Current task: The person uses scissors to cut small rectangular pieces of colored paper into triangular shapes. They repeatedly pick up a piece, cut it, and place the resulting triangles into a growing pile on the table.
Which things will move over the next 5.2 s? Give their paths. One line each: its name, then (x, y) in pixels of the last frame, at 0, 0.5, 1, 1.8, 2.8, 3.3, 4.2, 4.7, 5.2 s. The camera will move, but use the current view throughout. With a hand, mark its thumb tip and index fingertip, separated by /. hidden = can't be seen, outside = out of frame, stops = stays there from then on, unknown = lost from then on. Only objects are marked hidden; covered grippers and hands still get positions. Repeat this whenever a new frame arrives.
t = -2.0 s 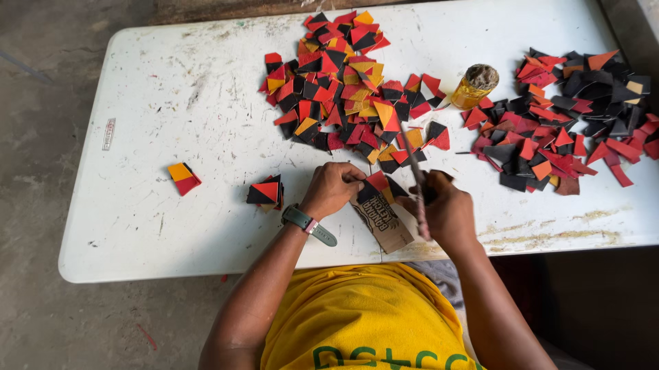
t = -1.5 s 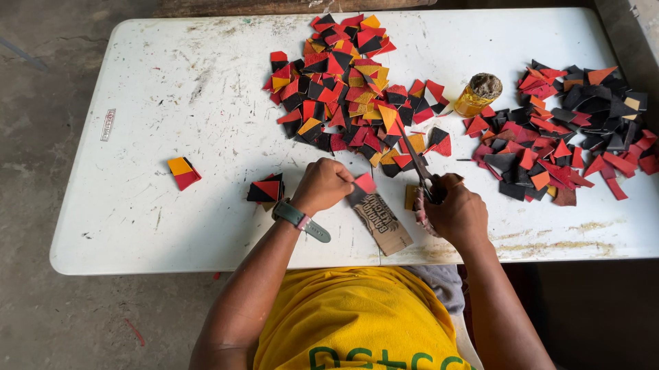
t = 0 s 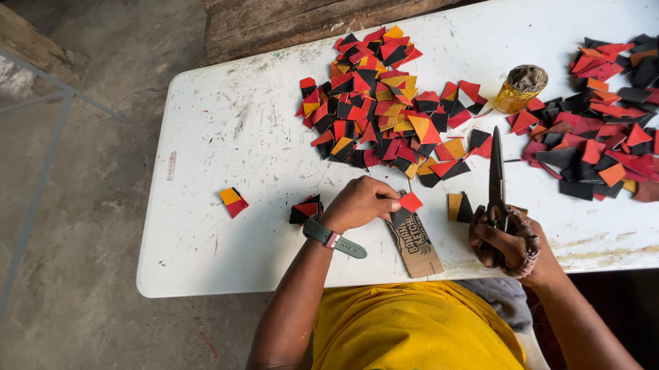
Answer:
large metal scissors: (497, 206) (497, 204) (494, 203) (494, 210) (502, 213) (478, 211) (438, 205) (442, 202) (435, 202)
red and black piece: (407, 205) (403, 210) (401, 212) (402, 213) (395, 199) (401, 181) (415, 171) (416, 169) (408, 193)
left hand: (401, 204)/(401, 202) (394, 207)/(385, 197) (395, 206)/(400, 187) (405, 210)/(407, 197) (394, 203)/(385, 198) (408, 185)/(406, 174) (421, 170)/(415, 158) (422, 168)/(415, 157) (412, 189)/(402, 180)
right hand: (480, 227)/(482, 235) (479, 224)/(481, 229) (475, 223)/(476, 231) (474, 228)/(476, 233) (466, 238)/(477, 236) (446, 241)/(460, 244) (428, 239)/(424, 219) (429, 224)/(431, 227) (426, 220)/(428, 227)

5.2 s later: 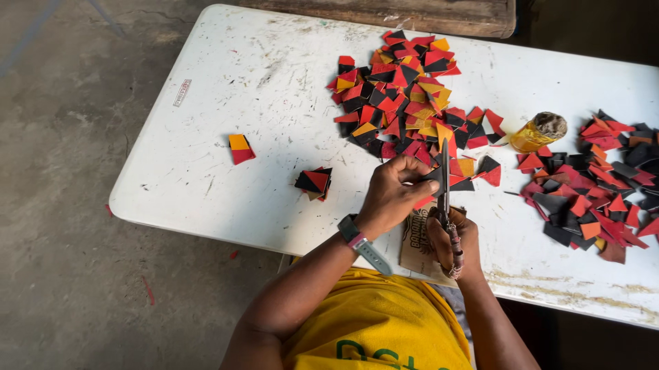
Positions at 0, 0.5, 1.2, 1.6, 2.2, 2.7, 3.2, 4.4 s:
large metal scissors: (445, 206) (516, 220) (526, 225) (526, 223) (522, 229) (528, 227) (496, 176) (462, 131)
red and black piece: (430, 188) (330, 179) (321, 180) stops
crimson and black piece: hidden hidden hidden hidden hidden hidden (439, 181) (406, 176)
yellow and black diagonal piece: hidden hidden hidden hidden hidden (393, 146) (414, 183) (437, 164)
left hand: (434, 186)/(426, 175) (326, 179)/(325, 170) (397, 156)/(397, 156) (404, 145)/(406, 148) (402, 153)/(404, 148) (391, 136)/(402, 129) (410, 174)/(425, 173) (408, 165)/(405, 161)
right hand: (432, 220)/(430, 227) (494, 227)/(488, 240) (496, 228)/(499, 239) (496, 226)/(500, 235) (494, 230)/(498, 238) (498, 228)/(500, 236) (455, 190)/(476, 182) (440, 141)/(460, 140)

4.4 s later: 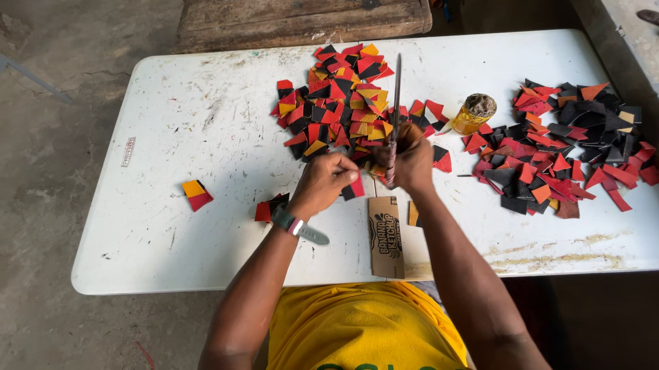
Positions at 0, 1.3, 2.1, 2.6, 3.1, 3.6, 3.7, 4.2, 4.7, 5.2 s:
large metal scissors: (394, 134) (488, 214) (465, 223) (460, 222) (469, 216) (467, 222) (467, 225) (465, 222) stops
crimson and black piece: (352, 187) (378, 212) (391, 200) (300, 182) (274, 212) (266, 214) stops
yellow and black diagonal piece: (377, 170) (377, 163) (377, 163) (377, 163) (377, 163) (387, 165) (386, 167) (382, 207) (378, 220) (378, 220)
left hand: (353, 175)/(351, 172) (355, 190)/(357, 180) (398, 201)/(394, 189) (301, 178)/(297, 168) (274, 210)/(267, 198) (380, 178)/(379, 162) (378, 171)/(376, 167) (377, 199)/(376, 197) (377, 215)/(378, 207) (375, 214)/(375, 207)
right hand: (378, 146)/(394, 142) (461, 223)/(462, 225) (441, 233)/(446, 231) (442, 235)/(442, 244) (448, 232)/(447, 245) (443, 234)/(445, 241) stops

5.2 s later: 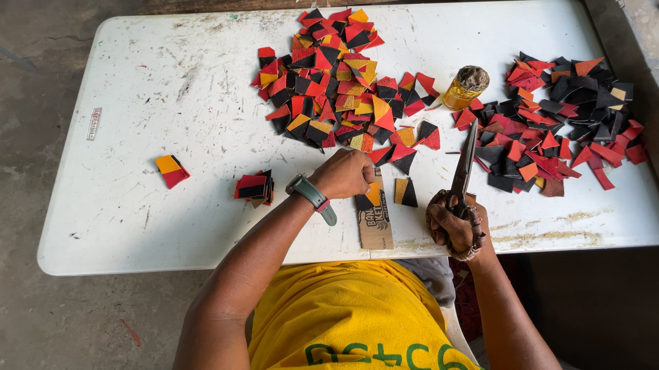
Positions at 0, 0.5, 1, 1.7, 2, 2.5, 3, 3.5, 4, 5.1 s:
yellow and black diagonal piece: (369, 195) (368, 195) (368, 192) (261, 185) (256, 184) (248, 182) stops
green and orange piece: hidden hidden hidden hidden hidden (362, 148) (368, 197) (357, 194) (365, 198) (363, 202)
left hand: (366, 189)/(366, 182) (354, 167)/(352, 159) (367, 203)/(362, 182) (259, 179)/(253, 165) (328, 158)/(327, 136) (353, 147)/(352, 142) (365, 203)/(363, 174) (354, 205)/(361, 168) (364, 216)/(364, 173) (363, 195)/(364, 189)

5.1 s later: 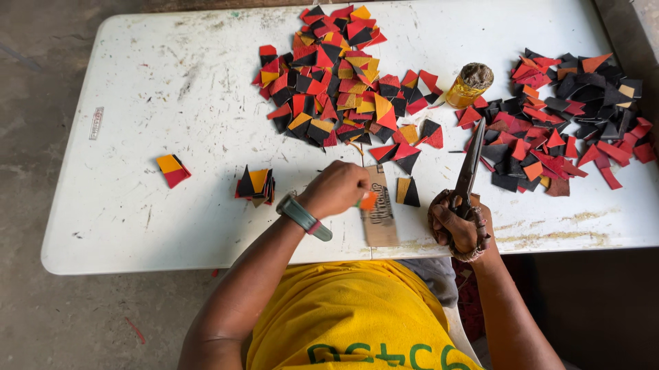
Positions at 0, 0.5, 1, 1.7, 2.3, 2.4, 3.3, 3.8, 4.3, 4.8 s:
green and orange piece: (367, 199) (374, 198) (375, 197) (378, 189) (378, 189) (378, 189) (371, 185) (366, 188) (369, 186) (372, 186)
left hand: (366, 191)/(368, 186) (370, 190)/(368, 185) (370, 189)/(369, 184) (371, 184)/(360, 152) (384, 240)/(366, 162) (386, 237)/(367, 162) (371, 198)/(363, 175) (363, 182)/(378, 174) (368, 183)/(369, 170) (363, 179)/(360, 176)

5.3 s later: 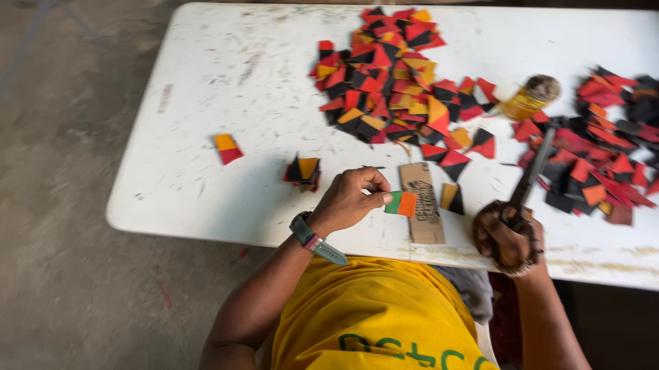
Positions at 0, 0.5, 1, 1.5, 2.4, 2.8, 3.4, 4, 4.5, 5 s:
green and orange piece: (401, 203) (303, 170) (299, 169) stops
black piece with yellow band: (370, 126) (370, 126) (412, 171) (466, 228) (416, 190) (423, 170) (413, 190) (420, 194) stops
left hand: (385, 194)/(383, 187) (297, 161)/(294, 153) (360, 129)/(367, 120) (418, 199)/(422, 182) (418, 198)/(420, 177) (409, 175)/(411, 168) (412, 206)/(419, 166) (413, 213)/(410, 159) (423, 216)/(401, 182) (412, 210)/(412, 184)

